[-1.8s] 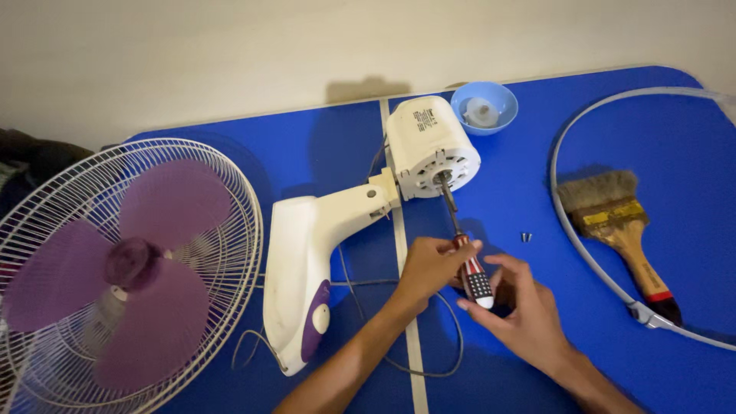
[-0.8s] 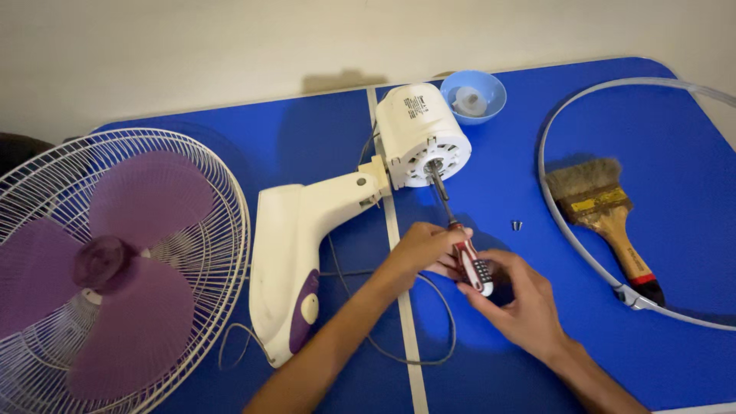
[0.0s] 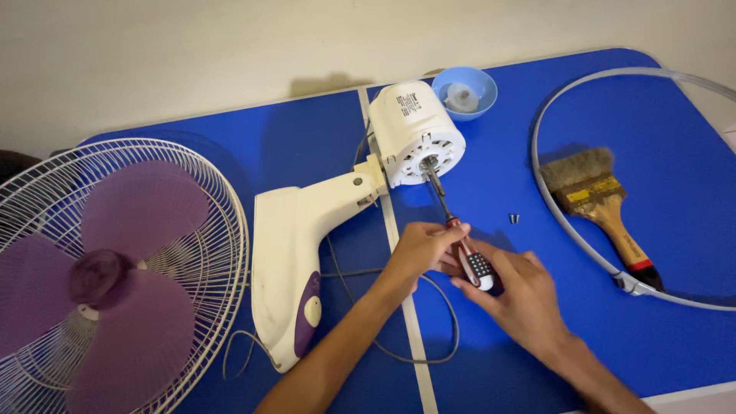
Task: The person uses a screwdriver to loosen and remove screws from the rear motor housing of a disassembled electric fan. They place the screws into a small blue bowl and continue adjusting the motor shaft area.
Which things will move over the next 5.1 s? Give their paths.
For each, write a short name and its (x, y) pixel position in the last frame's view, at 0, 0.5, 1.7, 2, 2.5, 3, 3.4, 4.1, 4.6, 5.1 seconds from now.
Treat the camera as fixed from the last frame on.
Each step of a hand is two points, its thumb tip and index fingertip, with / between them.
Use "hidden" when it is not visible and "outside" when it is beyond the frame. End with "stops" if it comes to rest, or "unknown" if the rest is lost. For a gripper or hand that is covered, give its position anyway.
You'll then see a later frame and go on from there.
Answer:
right hand: (462, 283)/(475, 241) (464, 282)/(485, 242) (463, 283)/(493, 244) (468, 278)/(494, 242) (463, 285)/(499, 243) (470, 278)/(492, 242) (466, 281)/(491, 242) (467, 283)/(486, 253) (462, 284)/(492, 245) (462, 284)/(489, 242)

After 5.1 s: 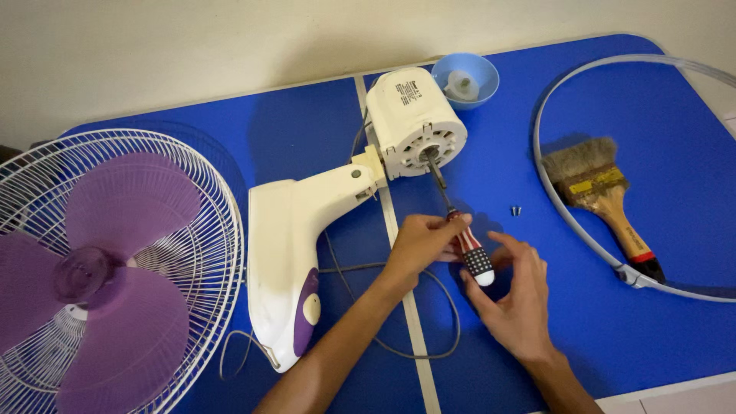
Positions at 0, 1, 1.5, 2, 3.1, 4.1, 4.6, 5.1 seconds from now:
right hand: (465, 275)/(493, 232) (470, 259)/(478, 239) (467, 256)/(475, 231) (463, 255)/(474, 227) (471, 259)/(479, 233) stops

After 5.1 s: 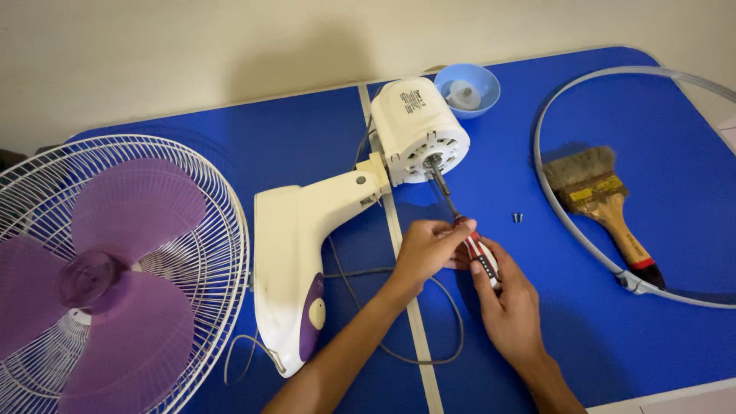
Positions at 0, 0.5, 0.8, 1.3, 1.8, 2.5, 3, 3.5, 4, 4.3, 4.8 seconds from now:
screwdriver with stars-and-stripes handle: (462, 225) (459, 230) (460, 230) (465, 225) (459, 225) (462, 230) (454, 231) (470, 241) (528, 267) (587, 257) (577, 261)
small metal screw: hidden hidden hidden hidden hidden hidden hidden hidden (441, 194) (465, 201) (513, 216)
left hand: (470, 223)/(471, 238) (465, 218)/(469, 241) (466, 221)/(469, 238) (444, 208)/(456, 223) (427, 179)/(433, 181) (421, 168)/(426, 170) (421, 165)/(431, 172) (426, 176)/(439, 184) (433, 191)/(442, 197) (492, 206)/(497, 210) (511, 217)/(510, 214)
right hand: (477, 264)/(485, 238) (464, 273)/(478, 237) (468, 275)/(494, 235) (474, 265)/(493, 234) (474, 263)/(490, 232) (463, 277)/(479, 244) (461, 274)/(477, 243) (482, 286)/(491, 253) (563, 309)/(557, 279) (618, 305)/(607, 278) (611, 305)/(596, 275)

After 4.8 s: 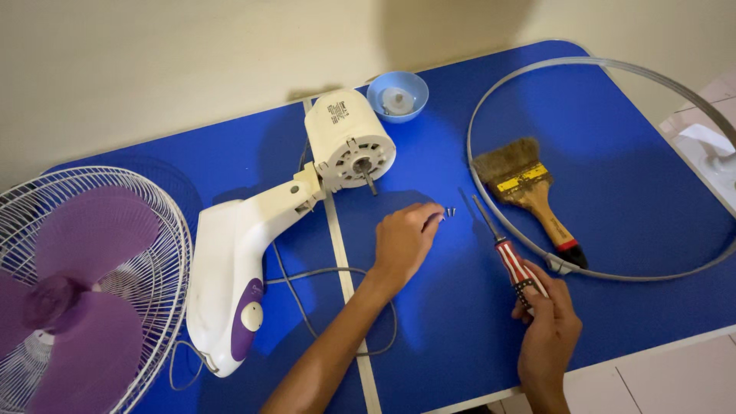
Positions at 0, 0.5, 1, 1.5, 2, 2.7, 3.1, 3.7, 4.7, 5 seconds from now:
screwdriver with stars-and-stripes handle: (505, 251) (501, 254) (492, 257) (398, 245) (392, 222) (390, 234) stops
left hand: (440, 215)/(441, 212) (436, 213)/(442, 207) (336, 196)/(349, 200) (344, 202)/(325, 171) (352, 180)/(331, 157) (347, 182)/(330, 157) (346, 178)/(326, 159) (346, 180)/(327, 162) (344, 186)/(327, 164) (342, 185)/(325, 163)
right hand: (534, 291)/(522, 263) (531, 293)/(520, 265) (525, 294)/(513, 268) (423, 280)/(420, 254) (421, 249)/(413, 230) (410, 266)/(411, 240) (420, 229)/(427, 212) (396, 115)/(404, 96) (414, 122)/(403, 110) (412, 118)/(408, 101)

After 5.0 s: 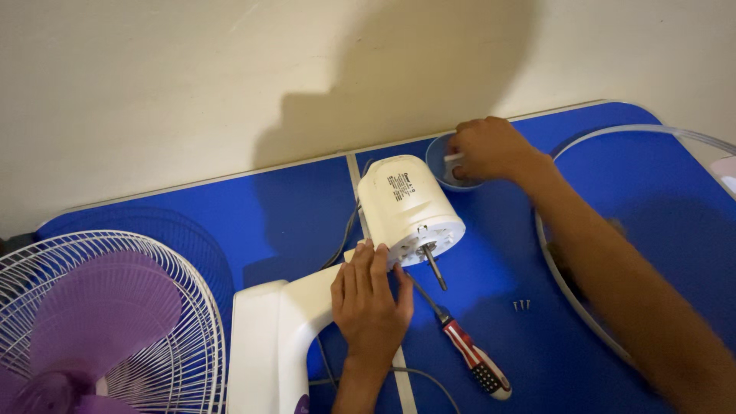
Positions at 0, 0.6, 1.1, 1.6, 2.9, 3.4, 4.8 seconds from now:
small white plastic knob: (453, 159) (475, 157) (477, 148) (474, 145) (454, 172) stops
translucent plastic disc: hidden (462, 167) (505, 158) (498, 154) (485, 168) (490, 170) hidden
right hand: (461, 177)/(456, 156) (468, 164)/(462, 154) (483, 162)/(485, 129) (478, 158)/(478, 136) (489, 152)/(477, 146) (490, 153)/(487, 144) (458, 182)/(447, 160)

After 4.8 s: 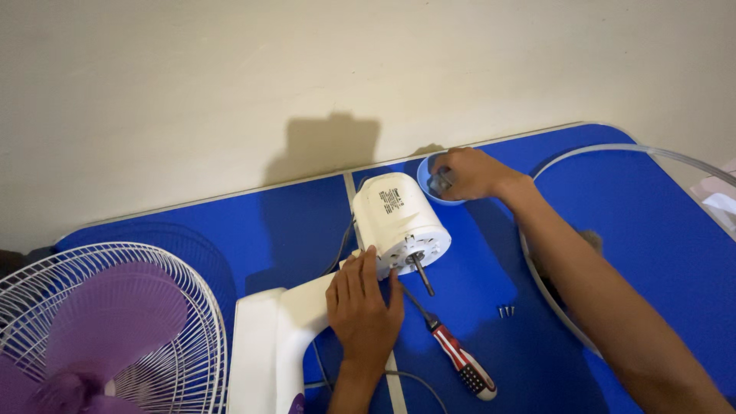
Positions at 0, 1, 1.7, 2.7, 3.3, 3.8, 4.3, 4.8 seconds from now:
screwdriver with stars-and-stripes handle: (442, 334) (442, 334) (442, 334) (435, 333) (433, 322) stops
grey-white plastic lock nut: (442, 181) (457, 166) (459, 172) (455, 177) stops
right hand: (445, 195)/(436, 175) (457, 181)/(442, 163) (459, 183)/(445, 157) (443, 362)/(447, 340) (442, 344)/(441, 324) (443, 345)/(441, 328) (441, 343)/(438, 327) (442, 339)/(438, 325)

